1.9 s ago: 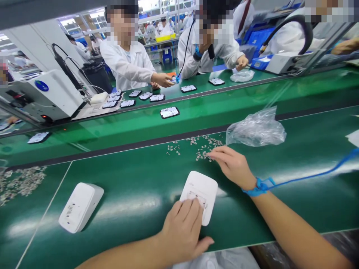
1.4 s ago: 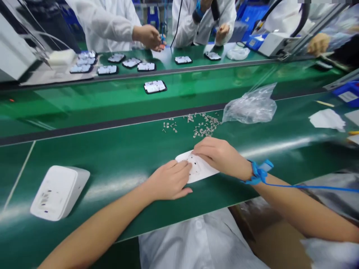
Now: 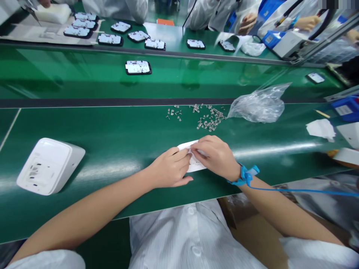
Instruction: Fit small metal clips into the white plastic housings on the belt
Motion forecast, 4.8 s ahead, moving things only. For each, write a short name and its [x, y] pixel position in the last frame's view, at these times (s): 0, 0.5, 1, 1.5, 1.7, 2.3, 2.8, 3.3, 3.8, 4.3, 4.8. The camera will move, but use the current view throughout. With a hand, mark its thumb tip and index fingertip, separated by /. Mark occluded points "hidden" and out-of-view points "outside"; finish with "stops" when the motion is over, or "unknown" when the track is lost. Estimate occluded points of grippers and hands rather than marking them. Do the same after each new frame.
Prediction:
white plastic housing: [192, 157] [191, 157] [192, 156] [188, 160] [188, 160] [102, 174] [85, 165] stops
white plastic housing: [348, 155] [348, 155] [348, 155] [348, 155] [348, 155] [306, 152] [287, 188] [223, 171] [221, 160] [221, 162] [220, 164]
left hand: [193, 179]/[186, 165] [192, 178]/[187, 165] [193, 179]/[187, 165] [193, 180]/[187, 165] [190, 173]/[184, 165] [104, 197]/[103, 186] [170, 171]/[173, 159] [195, 179]/[195, 164] [192, 167]/[193, 157] stops
right hand: [195, 148]/[192, 150] [196, 149]/[192, 153] [194, 147]/[192, 142] [189, 147]/[188, 147] [187, 147]/[189, 149] [264, 149]/[309, 146] [217, 153]/[221, 143] [212, 121]/[211, 120] [217, 119]/[217, 121] [226, 117]/[221, 118] [233, 118]/[228, 115]

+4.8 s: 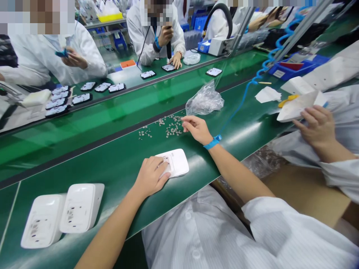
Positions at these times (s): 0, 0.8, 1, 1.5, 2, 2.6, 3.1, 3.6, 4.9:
white plastic housing: [81, 208] [81, 208] [81, 208] [81, 208] [81, 208] [81, 208] [81, 208] [81, 208] [75, 214]
white plastic housing: [172, 164] [165, 169] [166, 171] [168, 169] [169, 170] [168, 171] [166, 173] [168, 171] [106, 210]
left hand: [168, 172]/[169, 165] [152, 165]/[156, 164] [154, 165]/[157, 164] [157, 164]/[155, 168] [160, 167]/[155, 172] [162, 163]/[154, 172] [163, 165]/[156, 172] [162, 165]/[157, 171] [91, 219]/[80, 217]
right hand: [182, 123]/[181, 122] [152, 166]/[153, 167] [158, 161]/[156, 163] [168, 162]/[169, 164] [165, 160]/[167, 163] [168, 163]/[168, 166] [168, 163]/[167, 167] [170, 157]/[166, 158] [177, 155]/[176, 153]

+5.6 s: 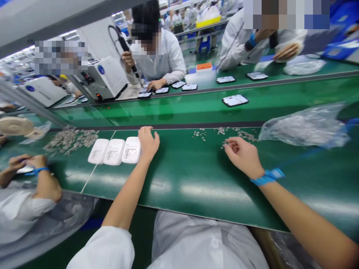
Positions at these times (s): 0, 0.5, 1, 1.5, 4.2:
white plastic housing: [132, 150] [139, 141] stops
left hand: [153, 134]/[151, 130] [193, 139]/[198, 134] [190, 138]/[195, 140] [191, 138]/[191, 141] [187, 139]/[193, 141]
right hand: [224, 147]/[224, 145] [219, 142]/[218, 143] [219, 142]/[219, 145] [226, 142]/[228, 141] [224, 143]/[218, 140]

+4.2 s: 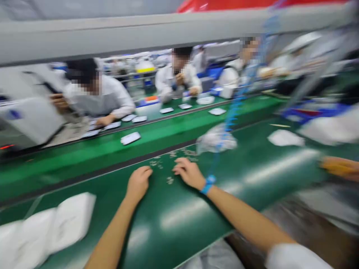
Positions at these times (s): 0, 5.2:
left hand: [149, 174]/[156, 173] [157, 177]/[160, 175]

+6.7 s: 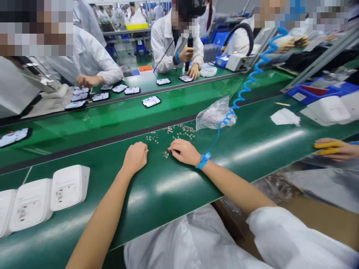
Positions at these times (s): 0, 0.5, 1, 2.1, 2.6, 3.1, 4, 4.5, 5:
left hand: [145, 150]/[146, 151] [146, 150]/[145, 151] [143, 148]/[144, 149] [146, 150]/[146, 152] [146, 152]/[146, 155] [141, 152]/[144, 152] [149, 152]/[152, 150] stops
right hand: [172, 149]/[168, 151] [171, 150]/[167, 151] [171, 151]/[168, 152] [170, 150]/[168, 153] [170, 149]/[170, 150] [174, 144]/[172, 146] [177, 142]/[174, 145] unknown

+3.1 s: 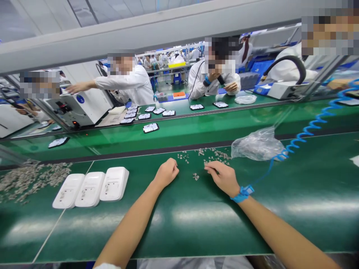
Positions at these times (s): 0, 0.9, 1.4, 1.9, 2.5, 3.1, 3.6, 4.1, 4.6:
left hand: [172, 166]/[175, 167] [180, 168]/[183, 167] [183, 169]/[182, 168] [182, 167]/[181, 165] [182, 167]/[180, 167] [181, 168]/[178, 169] [179, 166]/[178, 168] [177, 166]/[175, 170] unknown

